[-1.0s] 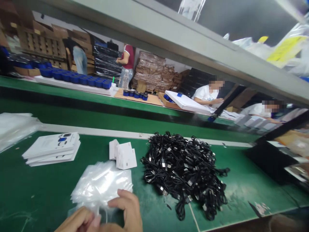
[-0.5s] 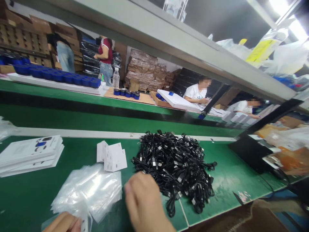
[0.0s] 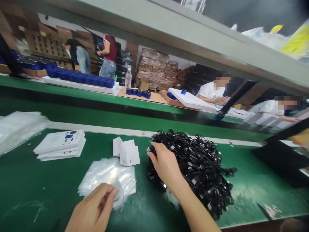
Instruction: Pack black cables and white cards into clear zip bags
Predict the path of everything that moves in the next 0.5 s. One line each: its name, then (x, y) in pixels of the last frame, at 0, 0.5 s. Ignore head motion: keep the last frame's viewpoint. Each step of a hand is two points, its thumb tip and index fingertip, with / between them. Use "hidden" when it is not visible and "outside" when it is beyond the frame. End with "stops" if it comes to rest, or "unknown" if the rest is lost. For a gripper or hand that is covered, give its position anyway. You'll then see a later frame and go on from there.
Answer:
left hand: (115, 192)/(113, 203) (113, 194)/(116, 191)
right hand: (150, 155)/(149, 148) (139, 194)/(141, 190)

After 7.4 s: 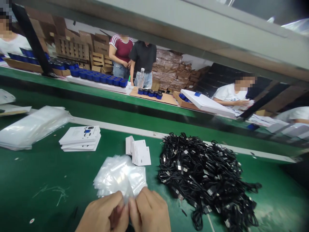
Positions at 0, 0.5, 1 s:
clear zip bag: (128, 192) (122, 186) (116, 181)
right hand: (134, 194)/(134, 207) (132, 157)/(138, 158) (139, 154)/(140, 157)

